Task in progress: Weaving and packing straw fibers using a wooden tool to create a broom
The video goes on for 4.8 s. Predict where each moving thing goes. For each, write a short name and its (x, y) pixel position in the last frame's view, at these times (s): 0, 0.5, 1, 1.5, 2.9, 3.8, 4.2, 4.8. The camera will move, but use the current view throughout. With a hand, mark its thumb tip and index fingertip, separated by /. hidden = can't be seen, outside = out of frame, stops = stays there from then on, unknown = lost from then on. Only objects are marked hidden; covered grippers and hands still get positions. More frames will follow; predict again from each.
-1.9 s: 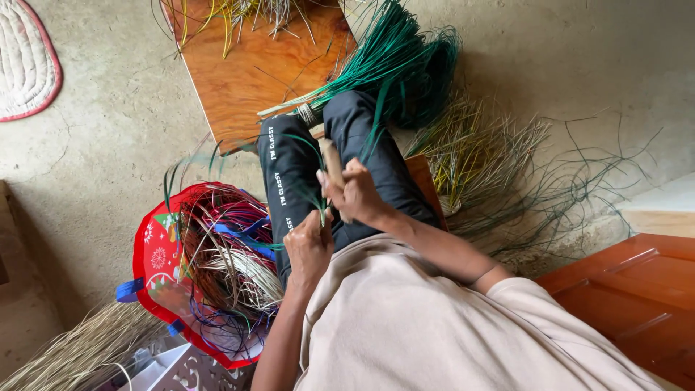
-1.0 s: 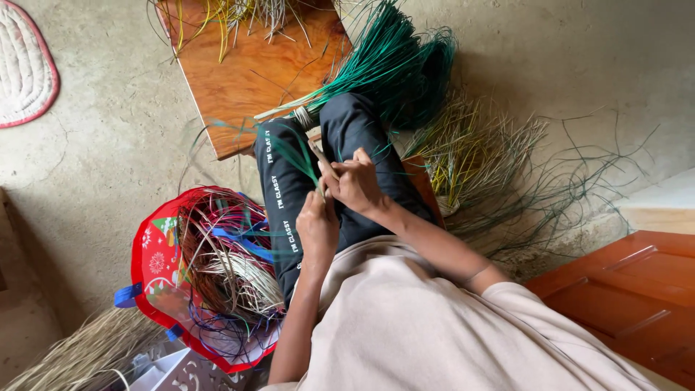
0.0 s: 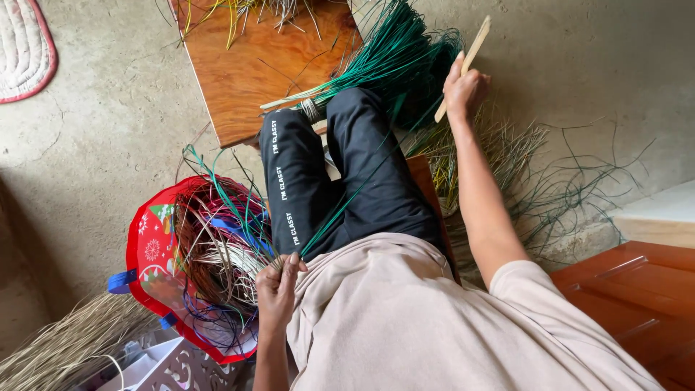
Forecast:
flat wooden stick: (464, 68) (413, 112) (340, 160) (442, 54) (489, 70) (588, 48) (469, 120) (351, 192)
small bunch of green straw strands: (331, 219) (313, 200) (331, 208) (339, 199) (185, 249) (394, 150) (316, 172) (329, 169)
left hand: (295, 258)/(308, 271) (292, 228)/(305, 237) (324, 228)/(338, 240) (282, 277)/(293, 280) (189, 278)/(196, 275) (271, 245)/(279, 240) (307, 209)/(311, 212) (323, 201)/(322, 206)
right hand: (461, 50)/(450, 77) (398, 116)/(393, 117) (319, 162)/(333, 176) (434, 36)/(434, 67) (480, 53)/(469, 67) (586, 28)/(570, 27) (456, 112)/(433, 117) (329, 184)/(309, 180)

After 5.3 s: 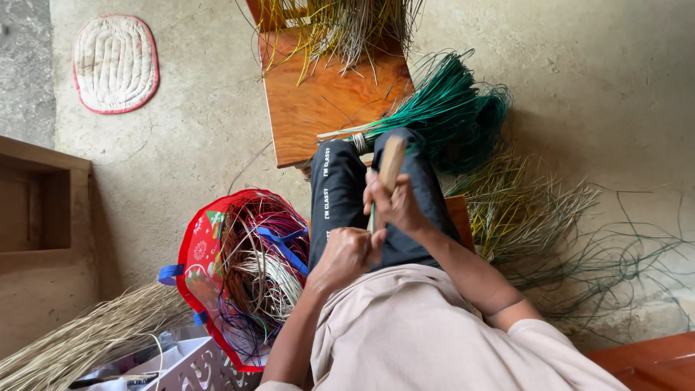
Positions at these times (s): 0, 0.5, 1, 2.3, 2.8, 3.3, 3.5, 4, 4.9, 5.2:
flat wooden stick: (386, 182) (492, 151) (399, 172) (467, 152) (400, 188) (633, 151) (497, 154) (423, 220) (460, 141) (460, 151)
small bunch of green straw strands: (376, 220) (325, 191) (372, 172) (253, 162) (365, 182) (455, 153) (365, 164) (383, 189) (345, 208) (326, 178)
left hand: (382, 238)/(366, 262) (119, 256)/(125, 244) (393, 199)/(387, 209) (264, 169)/(267, 163) (362, 204)/(367, 204) (299, 214)/(299, 222) (341, 207)/(349, 219) (365, 200)/(372, 224) (254, 249)/(300, 274) (202, 198)/(214, 182)
right hand: (369, 177)/(370, 210) (490, 134)/(477, 153) (388, 168)/(395, 187) (456, 135)/(445, 157) (382, 204)/(374, 187) (635, 125)/(643, 102) (484, 158)/(489, 152) (409, 215)/(380, 204) (460, 121)/(441, 147) (455, 129)/(446, 153)

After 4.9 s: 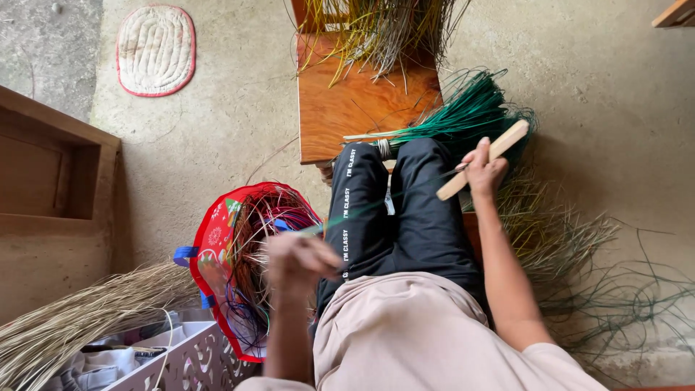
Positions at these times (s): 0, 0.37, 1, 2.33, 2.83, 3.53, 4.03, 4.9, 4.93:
flat wooden stick: (483, 160) (482, 170) (444, 163) (401, 219) (423, 223) (392, 215) (431, 154) (418, 163) (418, 163)
small bunch of green straw strands: (364, 211) (349, 181) (365, 179) (404, 182) (400, 192) (389, 185) (403, 234) (382, 168) (381, 168)
left hand: (275, 238)/(315, 267) (231, 184)/(244, 171) (377, 206)/(388, 213) (368, 194)/(366, 197) (388, 219)/(389, 227) (375, 234)/(362, 242) (409, 258)/(392, 291) (405, 196)/(399, 196) (404, 196)/(398, 198)
right hand: (485, 139)/(463, 164) (480, 147)/(468, 170) (439, 143)/(425, 173) (399, 225)/(404, 229) (400, 219)/(390, 218) (375, 208)/(393, 225) (419, 151)/(410, 178) (403, 165)/(405, 184) (402, 165)/(405, 184)

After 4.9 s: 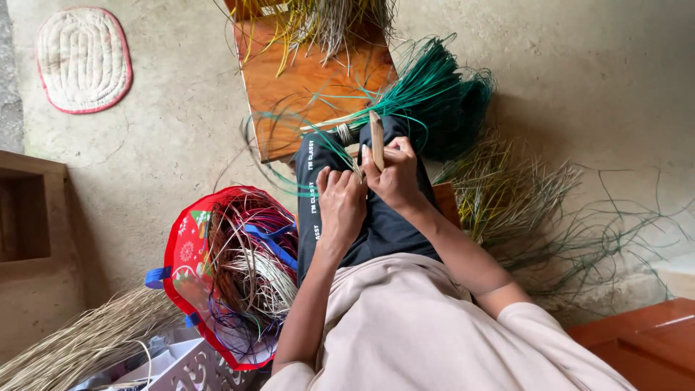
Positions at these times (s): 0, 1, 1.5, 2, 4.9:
flat wooden stick: (377, 144) (533, 138) (559, 131) (367, 191) (327, 123)
small bunch of green straw strands: (340, 155) (256, 203) (165, 198) (252, 175) hidden
left hand: (368, 181)/(363, 183) (96, 235)/(105, 235) (51, 248)/(66, 230) (303, 192)/(317, 166) unknown
right hand: (360, 149)/(367, 168) (528, 132)/(516, 146) (549, 128)/(539, 131) (361, 200)/(358, 197) (344, 129)/(339, 128)

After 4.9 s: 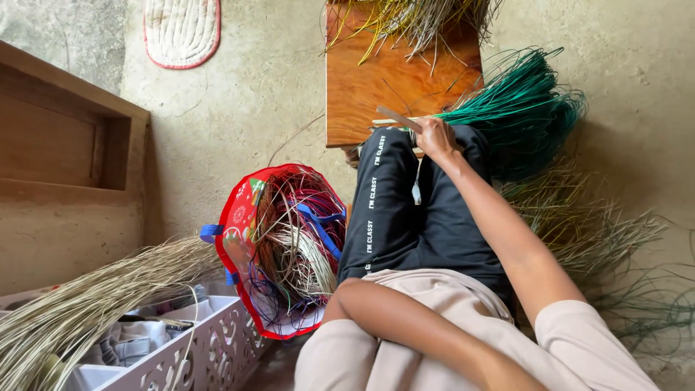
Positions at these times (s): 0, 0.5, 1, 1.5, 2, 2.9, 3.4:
flat wooden stick: (404, 121) (423, 153) (471, 184) (435, 181) (454, 176) outside outside
small bunch of green straw strands: hidden (414, 175) (399, 166) (413, 148) (435, 170) (524, 202) (652, 118)
right hand: (420, 130)/(414, 128) (422, 155)/(419, 153) (442, 182)/(437, 172) (422, 195)/(422, 204) (430, 188)/(428, 190) outside outside

